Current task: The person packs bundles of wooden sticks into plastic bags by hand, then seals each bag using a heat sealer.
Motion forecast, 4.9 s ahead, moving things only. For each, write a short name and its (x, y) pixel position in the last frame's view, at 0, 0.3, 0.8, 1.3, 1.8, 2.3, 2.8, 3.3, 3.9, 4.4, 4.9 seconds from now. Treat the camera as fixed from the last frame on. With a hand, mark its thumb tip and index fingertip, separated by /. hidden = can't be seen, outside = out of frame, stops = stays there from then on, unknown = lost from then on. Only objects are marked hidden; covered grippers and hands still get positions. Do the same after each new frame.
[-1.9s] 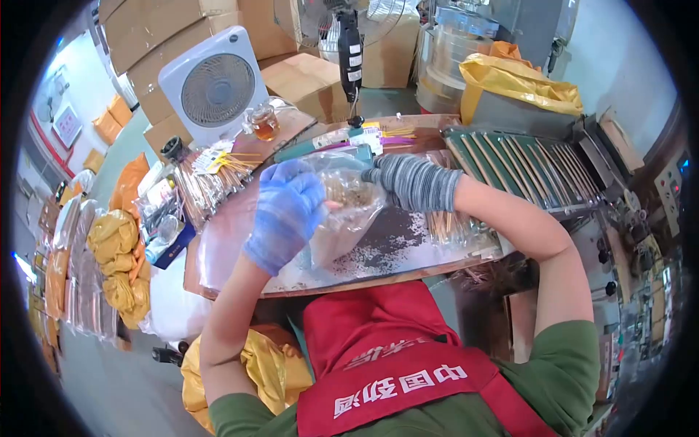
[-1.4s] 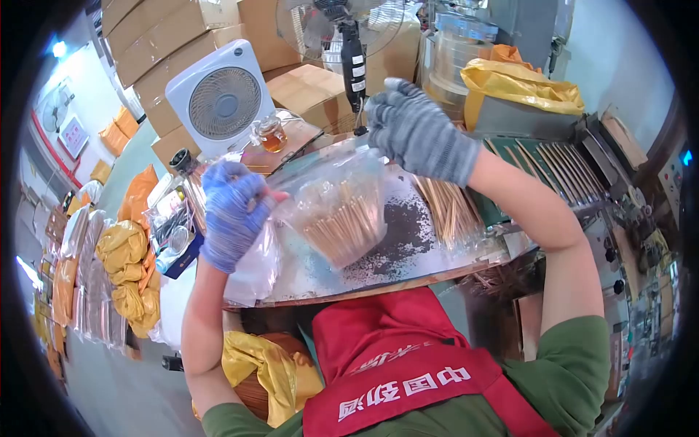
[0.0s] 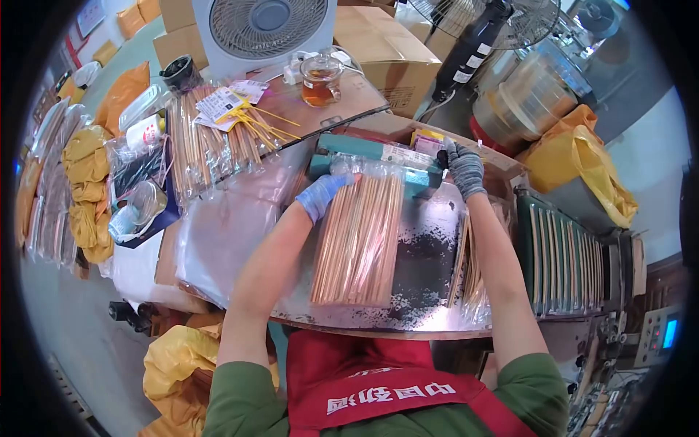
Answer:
clear bag filled with wooden sticks: (358, 235) (359, 236) (347, 294) (219, 418) hidden hidden hidden hidden hidden hidden hidden
large bundle of wrapped wooden sticks: (472, 262) (472, 262) (472, 262) (472, 262) (472, 262) (469, 251) (363, 288) (382, 309) (424, 273) (428, 295) (397, 352)
yellow sack with rolled rim: (197, 377) (197, 377) (197, 377) (207, 382) (217, 400) stops
left hand: (356, 176)/(361, 178) (354, 176)/(363, 180) (289, 358)/(258, 330) outside (243, 419)/(225, 405) (494, 248)/(473, 218) (388, 303)/(353, 278) (388, 297)/(383, 277) (438, 329)/(434, 262) (445, 358)/(448, 269) (355, 315)/(356, 302)
right hand: (446, 141)/(447, 151) (444, 150)/(447, 148) (368, 333)/(371, 293) (201, 411)/(204, 405) (372, 368)/(368, 360) (496, 285)/(502, 272) (444, 300)/(449, 291) (408, 294)/(414, 268) (444, 332)/(491, 258) (431, 352)/(495, 270) (409, 330)/(398, 320)

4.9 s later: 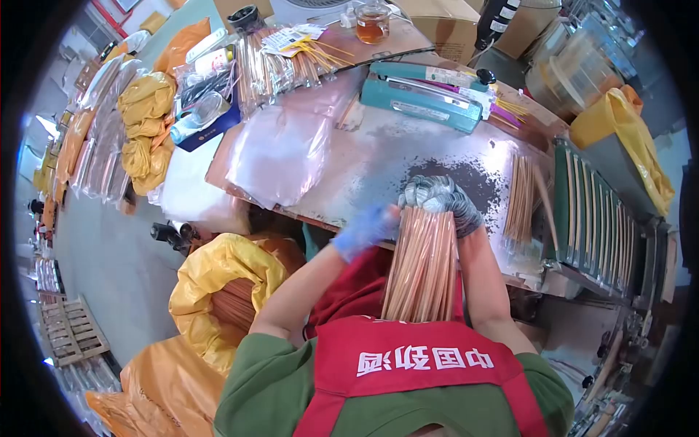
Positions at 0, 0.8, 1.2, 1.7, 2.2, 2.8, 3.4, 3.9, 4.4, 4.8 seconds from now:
large bundle of wrapped wooden sticks: (423, 257) (411, 260) (416, 264) (404, 261) (412, 268) (420, 165) (418, 160) (418, 160) (407, 164) (417, 235)
clear plastic bag: (282, 153) (342, 159) (348, 157) (355, 166) (379, 197) (423, 169) (443, 155) (443, 155) (407, 169) (420, 239)
small bundle of wrapped wooden sticks: (521, 202) (521, 202) (521, 202) (521, 202) (521, 202) (521, 202) (440, 230) (483, 167) (444, 278) (435, 243)
left hand: (387, 209)/(390, 203) (341, 186)/(351, 186) (383, 199)/(383, 195) (302, 172)/(309, 177) (401, 198)/(398, 207) (406, 227)/(414, 222) (432, 214)/(435, 203) (472, 218)/(473, 188) (404, 207)/(400, 203) (423, 305)/(422, 303)
right hand: (434, 211)/(425, 204) (383, 197)/(377, 191) (387, 199)/(379, 193) (393, 195)/(383, 176) (416, 191)/(407, 180) (465, 215)/(459, 206) (459, 195)/(458, 191) (480, 193)/(512, 158) (464, 221)/(453, 206) (435, 302)/(436, 275)

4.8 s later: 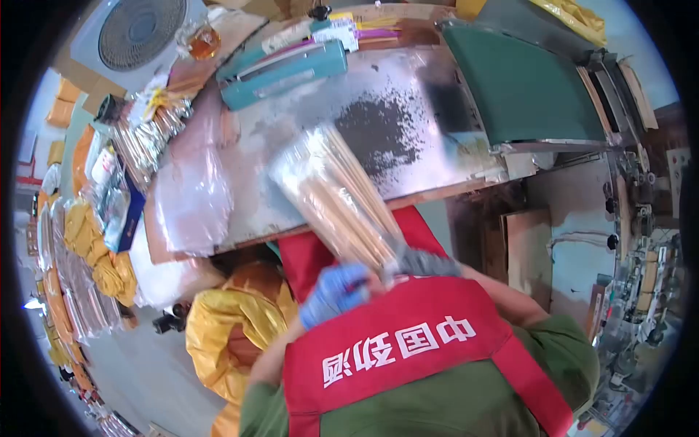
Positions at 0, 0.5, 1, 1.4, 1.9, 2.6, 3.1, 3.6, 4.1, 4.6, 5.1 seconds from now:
large bundle of wrapped wooden sticks: (331, 202) (290, 145) (251, 155) (263, 128) (300, 145) (296, 133) (295, 136) (280, 195) (248, 356) hidden hidden
clear plastic bag: (333, 205) (285, 136) (244, 148) (256, 118) (289, 135) (290, 126) (294, 130) (265, 183) (250, 350) hidden hidden
yellow sack with rolled rim: (240, 339) (240, 339) (240, 339) (240, 339) (240, 339) (240, 339) (240, 339) (240, 339) (240, 363) (223, 340) (218, 387)
left hand: (367, 269)/(365, 268) (202, 66)/(193, 73) (163, 92)/(156, 100) (167, 97)/(161, 94) (291, 157)/(298, 126) (262, 84)/(273, 82) (264, 83)/(275, 80) (240, 199)/(233, 184) (277, 399)/(280, 399) (275, 378)/(277, 380) outside
right hand: (388, 256)/(376, 228) (281, 99)/(273, 64) (221, 94)/(245, 69) (299, 54)/(293, 14) (255, 87)/(267, 64) (328, 16)/(334, 19) (327, 30)/(337, 25) (307, 222)/(299, 151) (227, 360)/(227, 353) (215, 318)/(205, 303) (262, 376)/(261, 389)

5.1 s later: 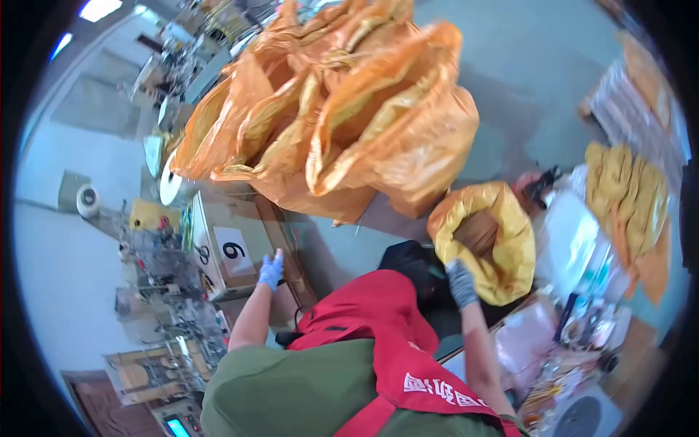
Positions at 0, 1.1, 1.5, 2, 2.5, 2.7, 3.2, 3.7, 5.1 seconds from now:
tall open orange sack: (218, 126) (229, 129) (239, 112) (238, 117) (236, 127) stops
orange sack with folded yellow-lined rim: (286, 147) (286, 147) (286, 147) (286, 147) (294, 143) (283, 158) (255, 175) (260, 166) (260, 166)
left hand: (280, 249)/(275, 253) (208, 177)/(203, 183) (193, 131)/(198, 130) (187, 145)/(191, 148) (245, 156)/(251, 154) (228, 183)/(235, 183) (200, 189)/(208, 189) (220, 185)/(217, 171) (318, 171)/(310, 154)
right hand: (452, 271)/(450, 260) (252, 82)/(260, 67) (251, 65)/(258, 65) (255, 52)/(266, 35) (306, 78)/(310, 81) (300, 95)/(299, 99) (276, 127)/(280, 124) (256, 103)/(269, 85) (435, 57)/(438, 54)

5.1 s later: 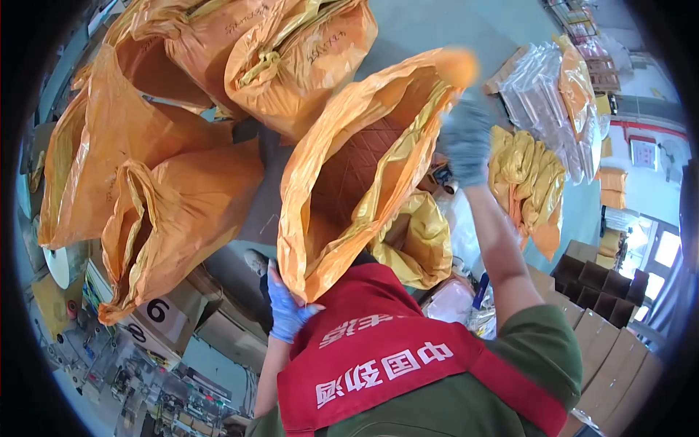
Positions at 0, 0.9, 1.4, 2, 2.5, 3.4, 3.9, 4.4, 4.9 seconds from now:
open orange sack: (360, 169) (260, 268) (214, 331) (246, 292) (176, 113) stops
large bundle of wrapped wooden sticks: hidden hidden hidden hidden (368, 411) (375, 397) (392, 380) (400, 348) (391, 350)
left hand: (310, 299)/(272, 262) (208, 293)/(215, 284) (191, 347)/(192, 342) (251, 408)/(250, 404) (348, 397)/(350, 392) (382, 380)/(392, 380) (387, 372)/(400, 367) (401, 354)/(412, 345) (411, 358)/(411, 355)
right hand: (438, 128)/(439, 119) (340, 190)/(335, 178) (270, 258)/(265, 253) (291, 229)/(283, 209) (266, 337)/(274, 334) (341, 386)/(341, 390) (377, 361)/(380, 362) (389, 361)/(394, 366) (403, 361)/(403, 357)

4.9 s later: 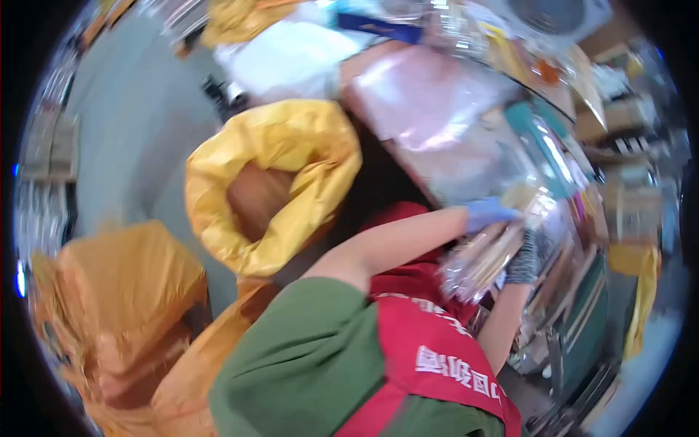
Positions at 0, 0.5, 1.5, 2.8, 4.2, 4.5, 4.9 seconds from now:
large bundle of wrapped wooden sticks: (491, 246) (617, 256) (563, 280) (496, 273) (581, 253) (579, 257) (575, 263)
clear plastic bag: hidden hidden (499, 109) (516, 164) (574, 250) (574, 256) (573, 265)
small bundle of wrapped wooden sticks: (551, 279) (551, 279) (551, 279) (551, 279) (576, 260) (505, 209) (562, 193)
left hand: (523, 216)/(518, 206) (553, 253)/(578, 200) (525, 246)/(524, 254) (487, 179)/(490, 180) (528, 235)/(536, 232) (509, 258)/(508, 252) (545, 237)/(544, 234)
right hand: (528, 221)/(521, 214) (564, 240)/(599, 218) (552, 243)/(544, 214) (515, 209)/(505, 201) (590, 277)/(590, 273) (522, 224)/(528, 224) (602, 260)/(617, 251)

